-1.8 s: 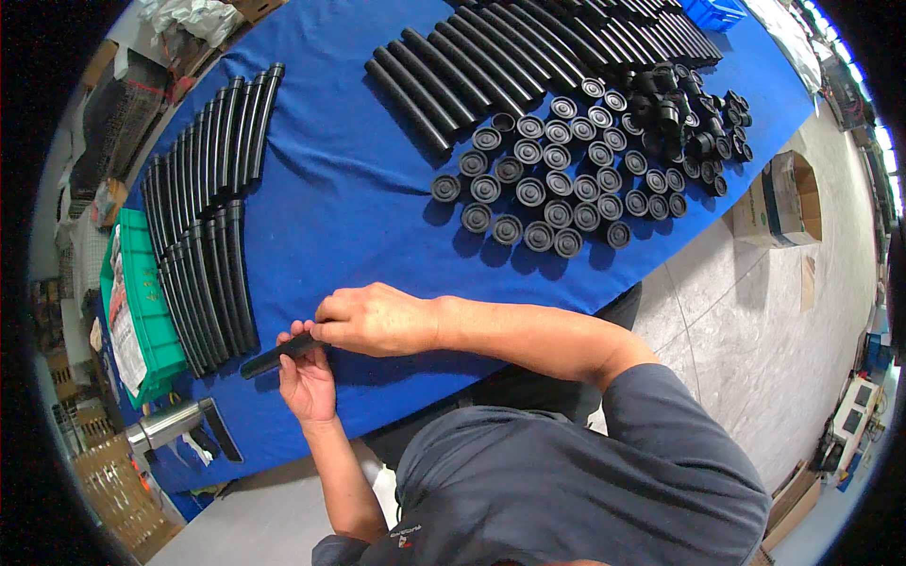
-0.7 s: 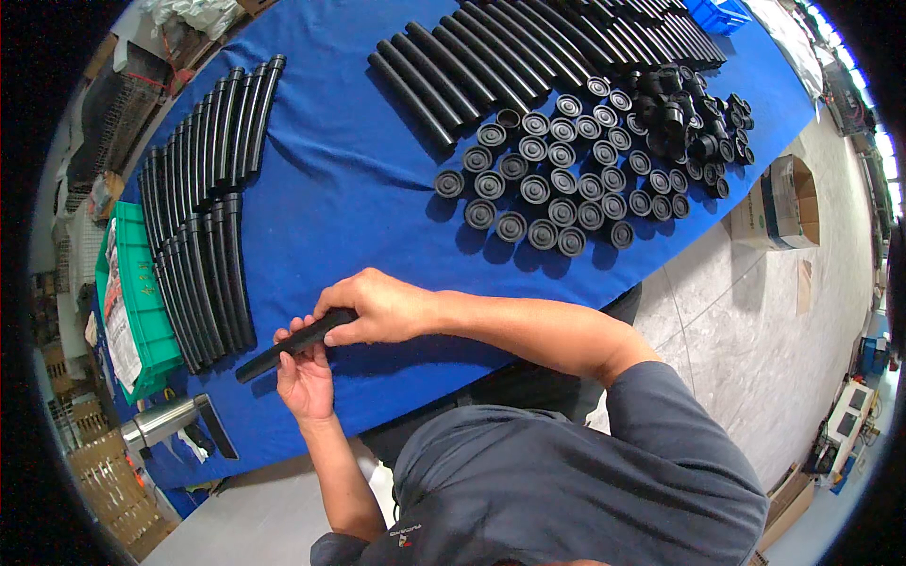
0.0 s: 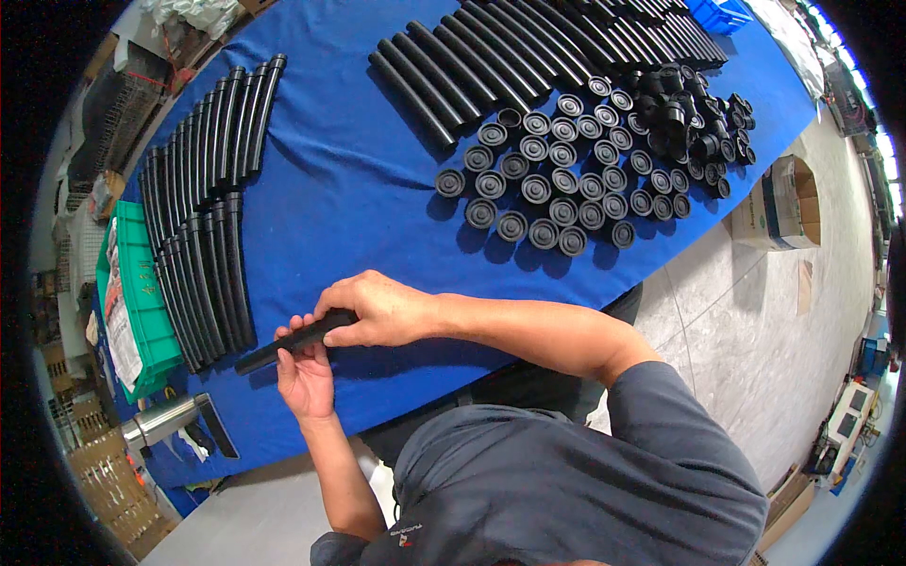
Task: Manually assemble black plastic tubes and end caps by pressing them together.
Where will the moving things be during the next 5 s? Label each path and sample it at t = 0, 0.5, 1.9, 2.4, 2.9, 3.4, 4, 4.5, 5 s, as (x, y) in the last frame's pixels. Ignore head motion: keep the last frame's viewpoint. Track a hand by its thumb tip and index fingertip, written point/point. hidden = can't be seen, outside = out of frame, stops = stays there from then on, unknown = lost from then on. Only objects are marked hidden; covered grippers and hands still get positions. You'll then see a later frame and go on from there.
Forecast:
left hand: (277, 354)/(281, 326) (279, 354)/(280, 327) (276, 353)/(275, 326) (302, 350)/(290, 329) stops
right hand: (339, 340)/(321, 318) (337, 343)/(324, 317) (342, 337)/(311, 315) (355, 344)/(337, 323) (360, 341)/(338, 319) (351, 334)/(329, 308) (358, 342)/(329, 318) (351, 337)/(324, 311) (356, 343)/(324, 318)

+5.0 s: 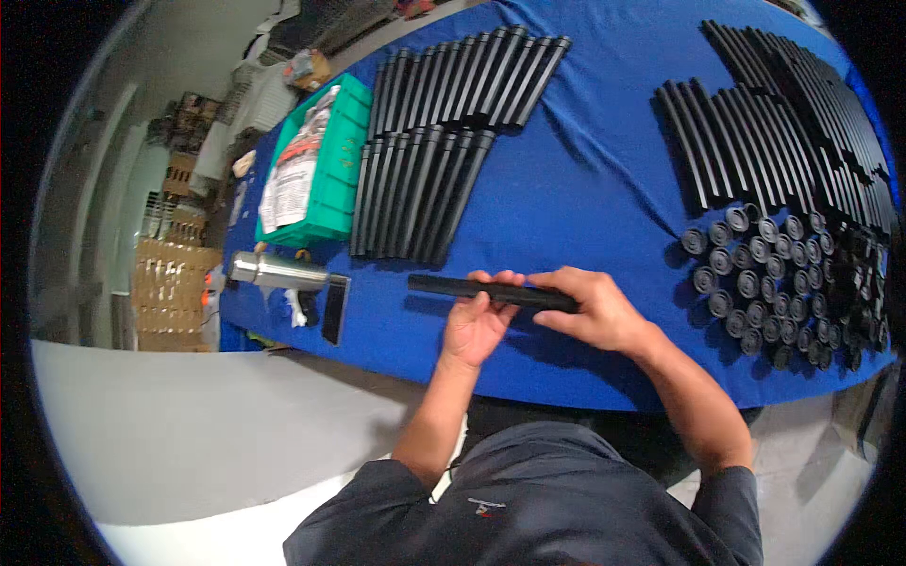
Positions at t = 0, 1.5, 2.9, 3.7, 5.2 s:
black plastic tube with end cap: (494, 291) (493, 291) (467, 188) (383, 81) hidden
black plastic tube: (684, 147) (684, 147) (684, 147) (684, 147) (651, 150)
left hand: (483, 296)/(483, 275) (472, 296)/(476, 273) (433, 215)/(425, 197) (408, 96)/(398, 93) (650, 148)/(632, 112)
right hand: (546, 321)/(531, 284) (536, 317)/(528, 291) (573, 266)/(574, 221) (572, 275)/(565, 239) (550, 293)/(539, 283)

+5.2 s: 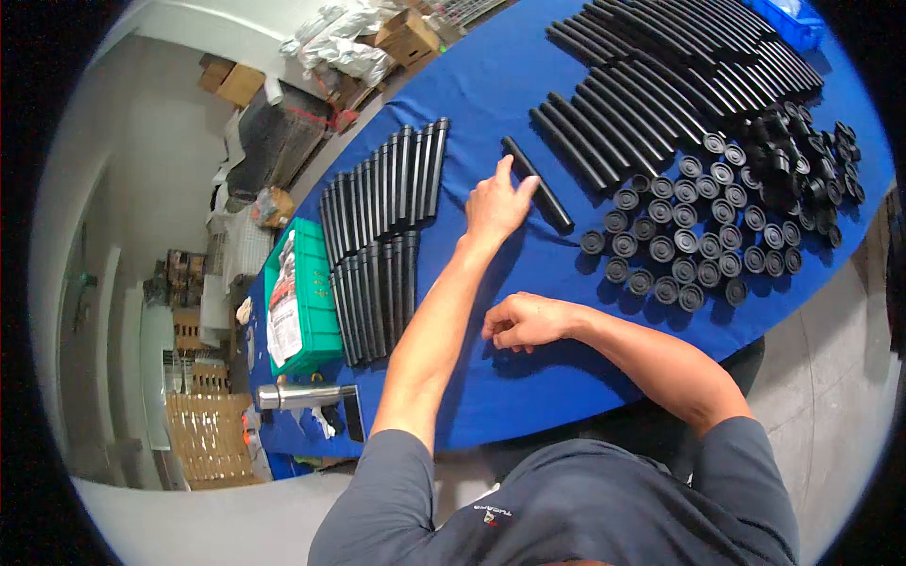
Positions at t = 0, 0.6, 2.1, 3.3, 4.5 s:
black plastic tube: (538, 184) (481, 288) (451, 319) (488, 379) (456, 372)
round black end cap: (592, 242) (592, 242) (491, 299) stops
left hand: (538, 182)/(513, 159) (492, 290)/(470, 255) (503, 308)/(483, 280) (484, 399)/(464, 381) (470, 392)/(459, 374)
right hand: (500, 344)/(492, 339) (511, 333)/(513, 342) (512, 271)/(511, 256) (512, 393)/(472, 375) (502, 389)/(470, 360)

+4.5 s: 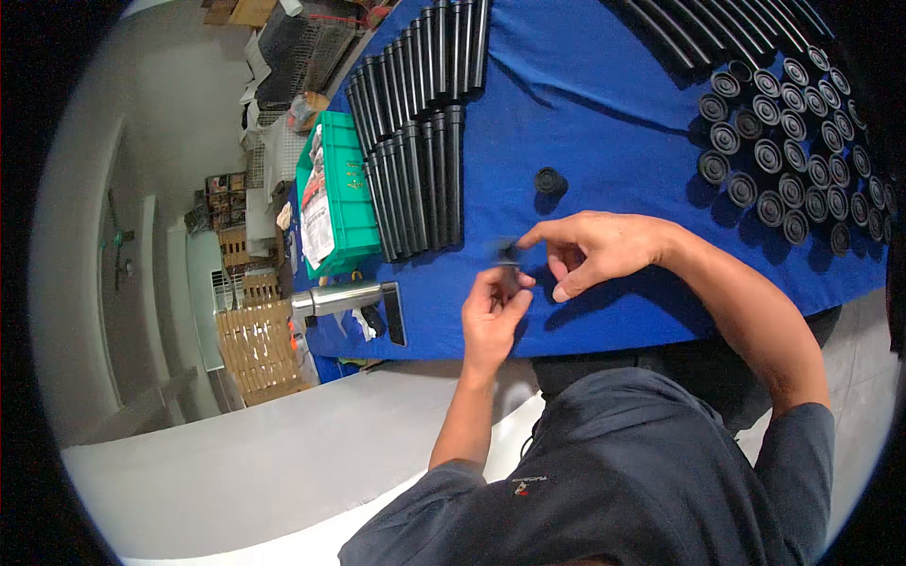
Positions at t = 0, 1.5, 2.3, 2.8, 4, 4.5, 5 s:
black plastic tube: (508, 269) (534, 274) (528, 272) (514, 271) (474, 218) (484, 219) (486, 223)
round black end cap: (549, 181) (549, 181) (549, 181) (549, 181) (558, 185) (567, 186) (566, 190)
left hand: (523, 294)/(510, 272) (539, 288)/(516, 261) (529, 285)/(515, 263) (545, 311)/(566, 288) (513, 203)/(496, 191) (530, 204)/(508, 193) (533, 203)/(514, 195)
right hand: (561, 296)/(525, 256) (554, 295)/(518, 269) (548, 280)/(526, 262) (548, 271)/(530, 247) (569, 199)/(554, 173) (576, 203)/(563, 173) (575, 204)/(560, 178)

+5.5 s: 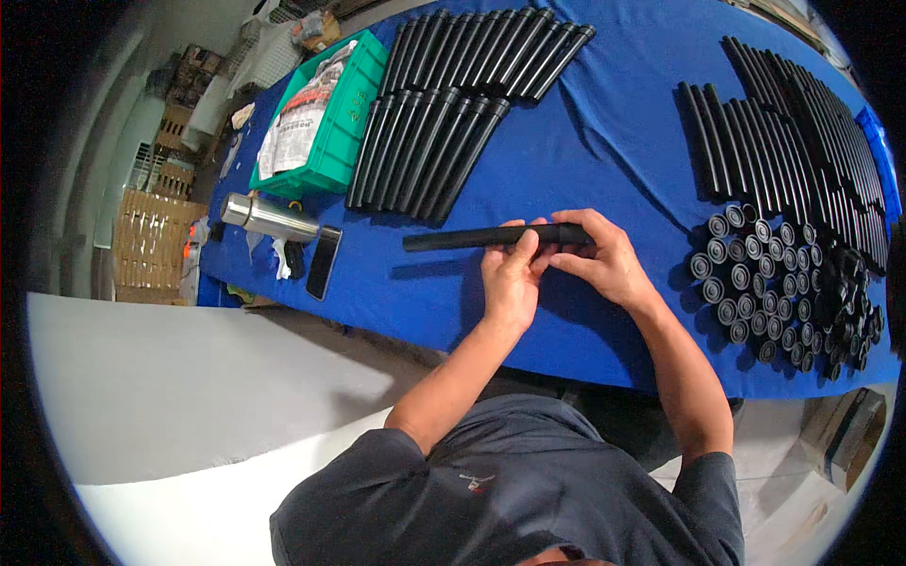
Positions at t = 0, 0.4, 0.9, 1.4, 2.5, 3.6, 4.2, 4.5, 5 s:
black plastic tube: (481, 236) (513, 258) (511, 255) (498, 269) (477, 259) (482, 243) (488, 237) stops
round black end cap: (573, 233) (577, 245) (580, 246) (568, 267) hidden hidden hidden hidden hidden
left hand: (526, 232)/(520, 224) (510, 270)/(501, 238) (520, 268)/(524, 238) (517, 278)/(519, 243) (446, 262)/(464, 241) (459, 242)/(475, 223) (459, 238)/(475, 219) stops
right hand: (561, 252)/(562, 215) (558, 261)/(556, 241) (559, 260)/(560, 236) (550, 277)/(547, 249) (525, 288)/(525, 260) (532, 267)/(535, 243) stops

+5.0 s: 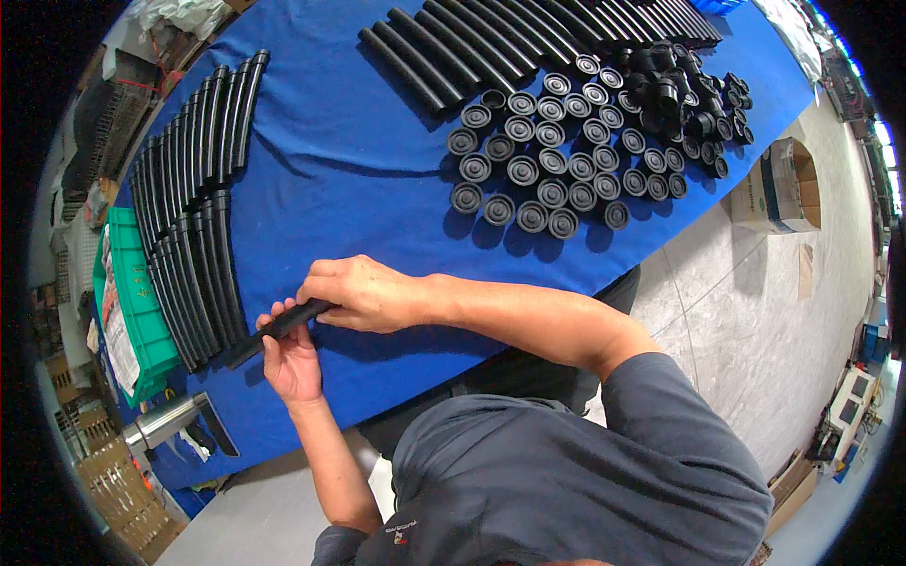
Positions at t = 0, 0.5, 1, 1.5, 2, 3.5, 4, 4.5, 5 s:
round black end cap: hidden hidden hidden (336, 296) (338, 302) (356, 281) (347, 290) (339, 300) hidden
left hand: (266, 339)/(262, 312) (264, 338)/(264, 316) (267, 339)/(266, 317) (268, 339)/(265, 312) (271, 338)/(272, 314) (287, 321)/(285, 302) (283, 324)/(283, 304) (271, 337)/(271, 311) (269, 334)/(271, 311)
right hand: (326, 319)/(308, 299) (331, 320)/(309, 301) (333, 319)/(313, 301) (334, 317)/(314, 295) (333, 329)/(315, 305) (346, 304)/(329, 283) (341, 308)/(321, 280) (332, 319)/(312, 298) (329, 326)/(312, 302)

